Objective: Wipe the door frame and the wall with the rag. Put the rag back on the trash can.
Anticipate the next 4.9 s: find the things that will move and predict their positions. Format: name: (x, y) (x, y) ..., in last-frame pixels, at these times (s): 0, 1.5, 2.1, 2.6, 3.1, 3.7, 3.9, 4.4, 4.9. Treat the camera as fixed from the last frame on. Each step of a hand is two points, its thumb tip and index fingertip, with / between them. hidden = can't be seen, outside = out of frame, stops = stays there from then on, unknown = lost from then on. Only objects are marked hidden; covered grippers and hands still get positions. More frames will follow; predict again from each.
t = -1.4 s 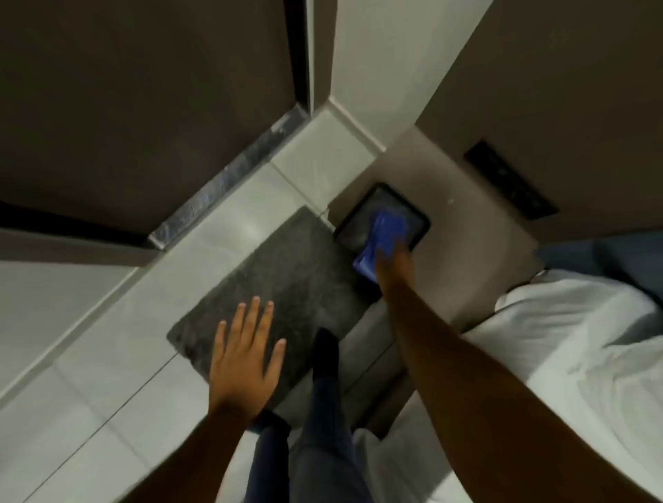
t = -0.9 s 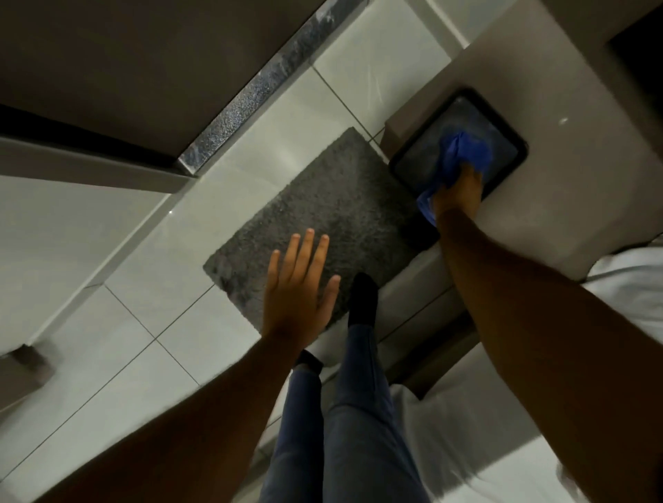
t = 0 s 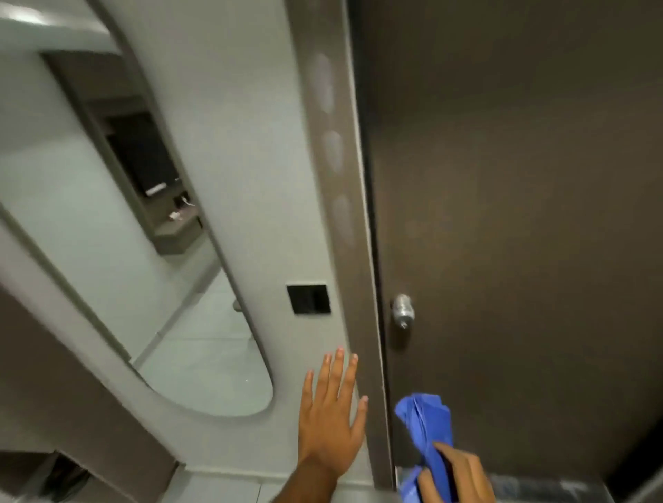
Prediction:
blue rag: (427, 441) outside (317, 39) (338, 305) (334, 212) outside outside (531, 224) outside
left hand: (362, 402)/(349, 356) (292, 130)/(278, 84) (293, 129)/(275, 84) (289, 129)/(276, 85) (286, 129)/(274, 84) (286, 128)/(273, 83) (286, 129)/(272, 82) (385, 200)/(370, 158) outside
right hand: (424, 475)/(431, 432) outside (295, 80)/(311, 18) (351, 322)/(334, 297) (324, 225)/(329, 181) outside outside (547, 241)/(560, 181) outside

